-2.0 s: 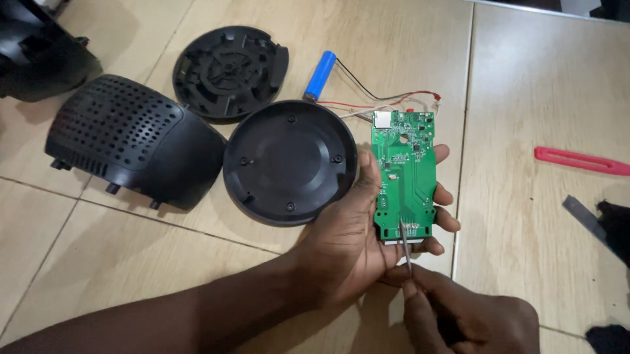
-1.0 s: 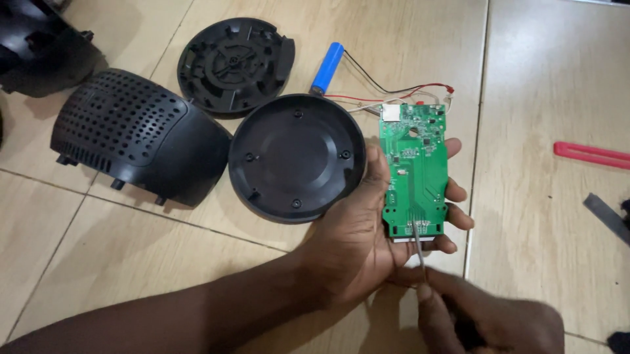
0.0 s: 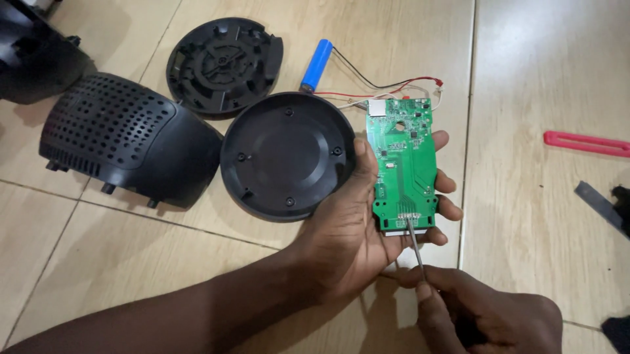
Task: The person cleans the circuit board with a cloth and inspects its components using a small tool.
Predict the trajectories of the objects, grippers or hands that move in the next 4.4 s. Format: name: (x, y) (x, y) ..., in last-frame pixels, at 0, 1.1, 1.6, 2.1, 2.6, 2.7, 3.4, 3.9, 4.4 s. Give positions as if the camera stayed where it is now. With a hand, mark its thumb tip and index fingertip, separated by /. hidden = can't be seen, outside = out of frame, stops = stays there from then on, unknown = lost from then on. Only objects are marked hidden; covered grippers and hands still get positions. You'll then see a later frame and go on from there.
metal tweezers: (416, 250) (414, 246) (429, 252) (420, 247) (419, 249) (418, 245) (425, 252) (414, 257) (425, 255)
right hand: (430, 287)/(404, 276) (428, 286)/(404, 265) (443, 285)/(417, 285) (431, 283)/(420, 273) (433, 285)/(407, 276) (424, 277)/(404, 271) (436, 287)/(406, 277) (430, 301)/(400, 289) (437, 291)/(415, 283)

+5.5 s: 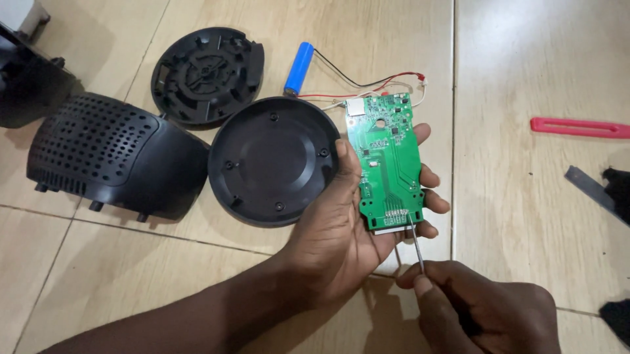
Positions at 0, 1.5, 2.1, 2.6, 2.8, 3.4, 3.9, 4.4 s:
metal tweezers: (417, 246) (413, 243) (412, 240) (412, 240) (414, 240) (418, 234) (422, 234) (418, 238)
right hand: (425, 281)/(404, 287) (426, 281)/(396, 268) (421, 274)/(399, 272) (424, 276)/(406, 267) (423, 275)/(405, 277) (425, 267)/(414, 261) (429, 266)/(418, 258) (430, 275)/(414, 267)

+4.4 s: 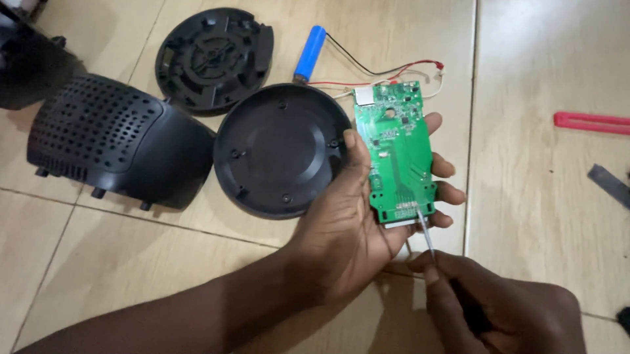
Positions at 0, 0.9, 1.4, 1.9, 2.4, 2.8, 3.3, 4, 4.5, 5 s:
metal tweezers: (426, 235) (433, 242) (410, 238) stops
right hand: (438, 273)/(421, 265) (439, 271)/(413, 270) (423, 273)/(399, 276) (422, 274)/(392, 265) (416, 276)/(398, 265) (416, 277)/(404, 289) (417, 272)/(407, 301) (423, 272)/(409, 298) (424, 272)/(410, 296) (418, 273)/(410, 300)

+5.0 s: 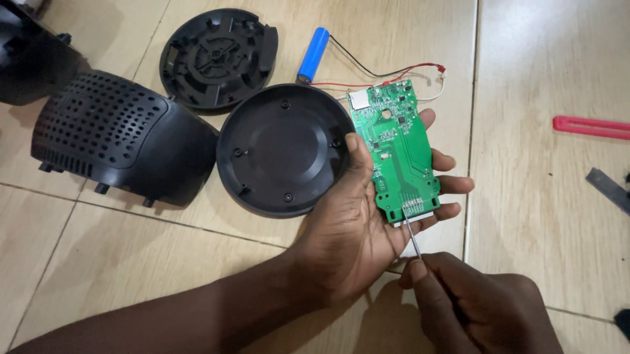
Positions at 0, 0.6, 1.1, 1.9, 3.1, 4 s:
green circuit board: (395, 151) (394, 152) (394, 153) (391, 151) (410, 146) (427, 159)
metal tweezers: (412, 238) (410, 241) (404, 239) (405, 231) (505, 208) (450, 220)
left hand: (353, 134)/(430, 118) (353, 135)/(430, 120) (354, 134)/(429, 121) (344, 131)/(437, 129) (377, 139)/(445, 143) (382, 129)/(466, 131)
right hand: (420, 273)/(411, 300) (418, 276)/(417, 302) (412, 275)/(403, 292) (411, 266)/(405, 280) (510, 245)/(506, 226) (478, 226)/(498, 231)

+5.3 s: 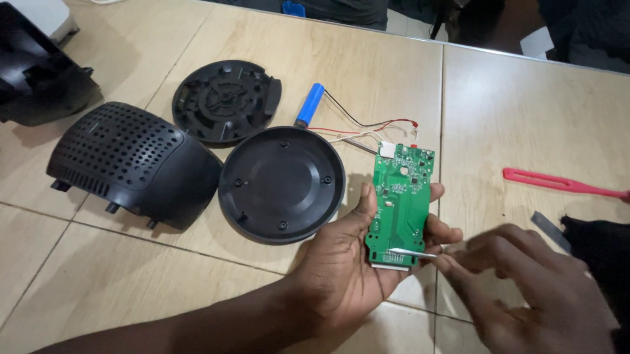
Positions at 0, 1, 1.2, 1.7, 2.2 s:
right hand: (437, 270)/(459, 270) (425, 265)/(446, 274) (443, 253)/(469, 269) (434, 260)/(458, 271) (427, 256)/(451, 270)

